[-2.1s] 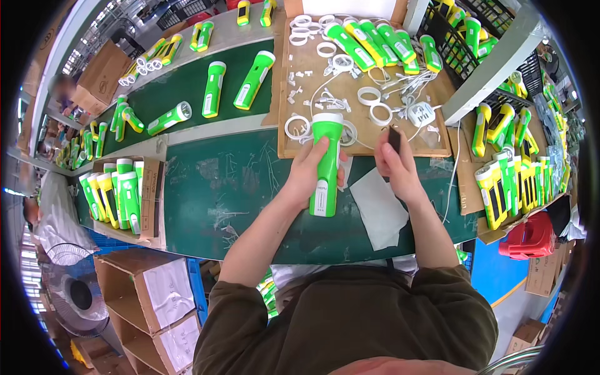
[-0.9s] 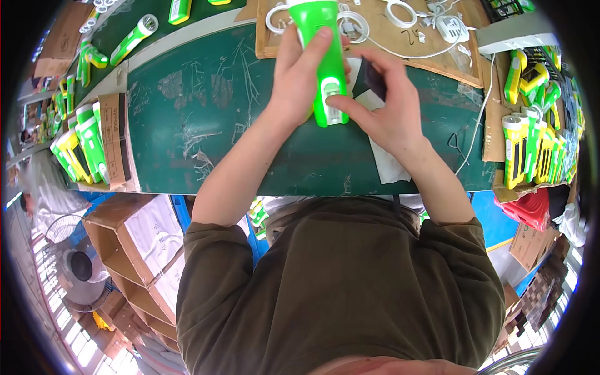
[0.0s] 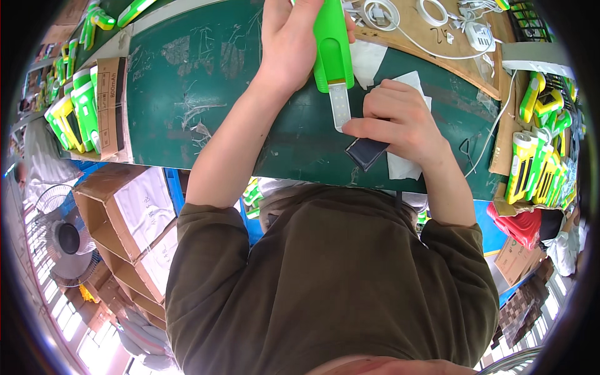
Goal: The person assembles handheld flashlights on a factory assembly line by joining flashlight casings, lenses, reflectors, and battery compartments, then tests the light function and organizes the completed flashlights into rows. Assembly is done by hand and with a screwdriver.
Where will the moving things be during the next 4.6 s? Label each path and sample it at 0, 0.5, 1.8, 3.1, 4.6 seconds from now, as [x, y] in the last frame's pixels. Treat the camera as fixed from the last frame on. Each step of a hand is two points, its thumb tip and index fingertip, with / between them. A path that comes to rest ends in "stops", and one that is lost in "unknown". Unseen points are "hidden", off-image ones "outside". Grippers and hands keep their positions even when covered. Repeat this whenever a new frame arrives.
green and yellow flashlight: [331, 33] [354, 48] [345, 40] [346, 46] [349, 33]
flat black tool: [367, 151] [392, 66] [392, 132] [379, 107] [392, 67]
left hand: outside [349, 5]/outside outside outside [334, 3]/[352, 6]
right hand: [364, 136]/[358, 129] [350, 79]/[379, 72] [346, 97]/[375, 103] [344, 107]/[384, 91] [351, 76]/[370, 58]

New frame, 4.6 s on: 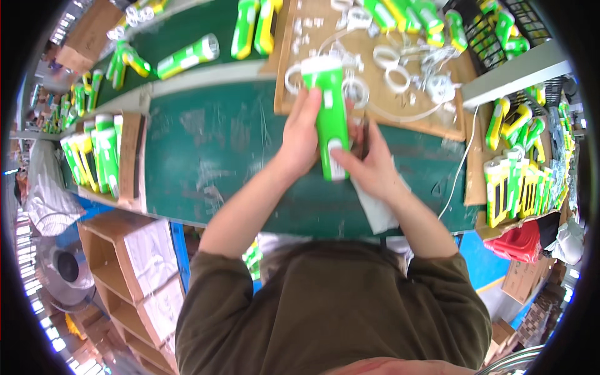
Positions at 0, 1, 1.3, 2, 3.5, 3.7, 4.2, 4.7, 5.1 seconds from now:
green and yellow flashlight: [329, 117] [421, 16] [409, 13] [400, 3] [415, 18] stops
green and yellow flashlight: [245, 26] [244, 23] [244, 22] [241, 25] [332, 120] [332, 113] [334, 135] [315, 129] [333, 132]
flat black tool: [365, 138] [416, 16] outside outside [362, 148] [357, 141] [345, 138] [333, 195] [364, 114]
left hand: [318, 92]/[332, 91] [257, 45]/[240, 33] [260, 49]/[250, 38] [268, 48]/[252, 35] [334, 88]/[339, 97] [343, 93]/[333, 93] [339, 92]/[339, 88] [289, 67]/[318, 87] [328, 85]/[340, 85]
right hand: [333, 150]/[348, 132] [409, 21]/[427, 25] [406, 5]/outside [399, 6]/[409, 0] [353, 145]/[355, 139] [348, 148]/[354, 141] [347, 148]/[351, 142] [347, 184]/[338, 182] [331, 145]/[355, 107]

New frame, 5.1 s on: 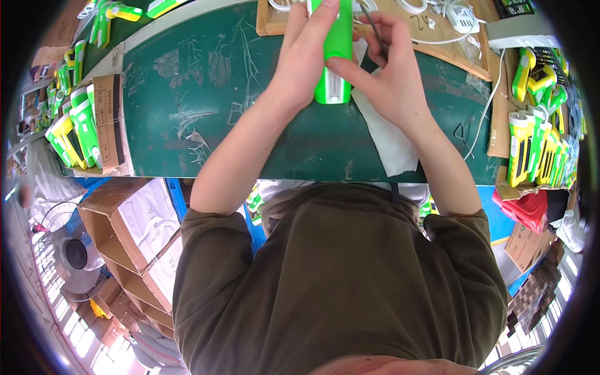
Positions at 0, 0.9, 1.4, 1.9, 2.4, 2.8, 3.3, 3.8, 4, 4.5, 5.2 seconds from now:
green and yellow flashlight: [333, 42] [314, 40] [346, 50] [342, 48] [345, 49] [316, 20] [320, 19] [544, 127] [556, 136] hidden hidden
green and yellow flashlight: [166, 6] [166, 6] [166, 6] [166, 6] [166, 6] [166, 6] [166, 6] [166, 6] outside [294, 5] [322, 46]
flat black tool: [374, 30] [400, 27] [415, 53] [408, 49] [403, 51] [432, 32] [386, 52] [553, 183] [556, 161] [533, 132] [423, 57]
white charging cable: [431, 42] [460, 43] [451, 38] [451, 35] [454, 40] [437, 6] [418, 43] stops
left hand: outside outside/[340, 15] [328, 6]/[359, 23] [337, 11]/[355, 18] [336, 13]/[339, 25] outside outside outside outside outside [308, 9]/[342, 29]
right hand: [332, 66]/[361, 22] [398, 26]/[398, 13] [378, 43]/[388, 38] [377, 40]/[388, 42] [377, 46]/[389, 43] [413, 27]/[420, 12] [341, 72]/[374, 64] [544, 170]/[537, 162] [552, 142]/[549, 156] [511, 55]/[529, 63] [398, 56]/[413, 54]

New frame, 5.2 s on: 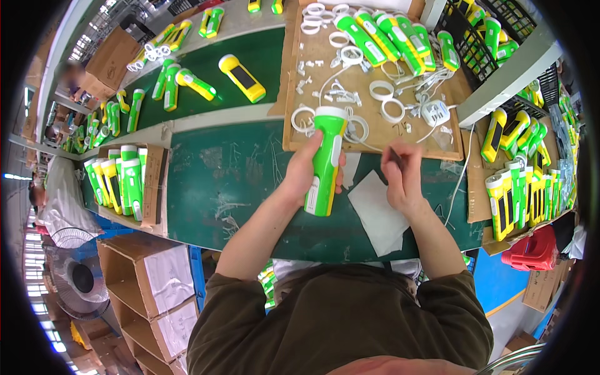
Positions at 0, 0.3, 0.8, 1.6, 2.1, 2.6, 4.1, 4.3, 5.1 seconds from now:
green and yellow flashlight: [325, 161] [328, 151] [310, 149] [322, 157] [333, 156] [339, 171] [328, 163] [330, 169] [329, 174]
flat black tool: [396, 159] [359, 176] [349, 210] [395, 144] [396, 158] [379, 172] [365, 169] [364, 165] [360, 162]
white charging cable: [380, 150] [380, 150] [380, 150] [430, 132] [426, 139] [411, 139] [398, 148] stops
left hand: [316, 131]/[340, 144] [325, 128]/[335, 124] [294, 119]/[319, 120] [311, 125]/[339, 132] [310, 126]/[342, 126] [319, 133]/[357, 153] [306, 125]/[334, 140] [305, 125]/[333, 133] [298, 118]/[325, 121]
right hand: [377, 163]/[389, 159] [350, 181]/[353, 173] [351, 216]/[335, 215] [385, 149]/[388, 136] [383, 158]/[379, 142] [366, 166]/[367, 159] [340, 185]/[363, 185] [336, 185]/[362, 181] [341, 170]/[345, 180]

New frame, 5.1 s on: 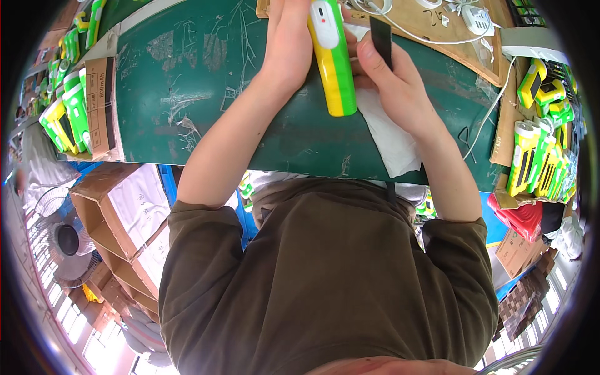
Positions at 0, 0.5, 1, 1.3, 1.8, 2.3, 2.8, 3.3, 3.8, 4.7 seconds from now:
green and yellow flashlight: [331, 52] [312, 44] [292, 17] [312, 33] [330, 42] [323, 37] [441, 35] [560, 161] hidden hidden
flat black tool: [381, 42] [417, 40] [372, 58] [365, 68] [376, 47] [367, 39] [537, 133] [567, 174] [559, 133] [541, 171]
left hand: outside outside outside outside outside/[341, 3] outside outside outside/[292, 6] [285, 5]/[293, 15] outside
right hand: [351, 48]/[354, 65] [386, 40]/[404, 22] [322, 98]/[354, 65] [323, 101]/[350, 66] [334, 70]/[354, 52] [327, 72]/[345, 54] [449, 120]/[481, 93] [559, 155]/[560, 171] [555, 140]/[561, 148] [529, 140]/[534, 141]

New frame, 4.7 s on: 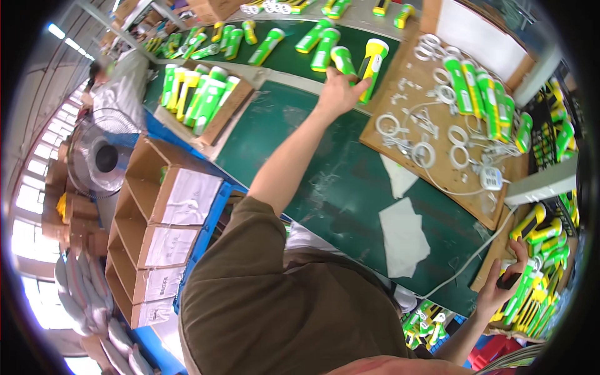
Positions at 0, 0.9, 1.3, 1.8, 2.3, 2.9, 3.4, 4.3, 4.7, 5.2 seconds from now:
green and yellow flashlight: [371, 69] [342, 94] stops
green and yellow flashlight: [344, 66] [402, 160] [380, 137] [364, 119] [370, 124] [373, 129] [372, 121] [371, 121] [372, 128] [385, 161]
flat black tool: [508, 280] [424, 192] [436, 188] [431, 113] [426, 121] [407, 131] [405, 133] [401, 136] [404, 126] [453, 176]
small white switch cap: hidden hidden hidden hidden [398, 119] [384, 118] [384, 119] [383, 118] hidden hidden
left hand: [369, 85]/[353, 77] [404, 143]/[417, 158] [381, 114]/[390, 123] [351, 93]/[378, 112] [361, 98]/[385, 117] [368, 107]/[383, 113] [369, 108]/[377, 107] [369, 111]/[373, 110] [374, 111]/[379, 107] [395, 138]/[401, 160]
right hand: [501, 257]/[506, 258] [394, 187]/[416, 168] [423, 179]/[425, 180] [423, 122]/[430, 120] [397, 118]/[401, 118] [383, 120]/[387, 124] [383, 121]/[386, 126] [380, 122]/[386, 126] [383, 117]/[389, 124] [448, 168]/[447, 165]

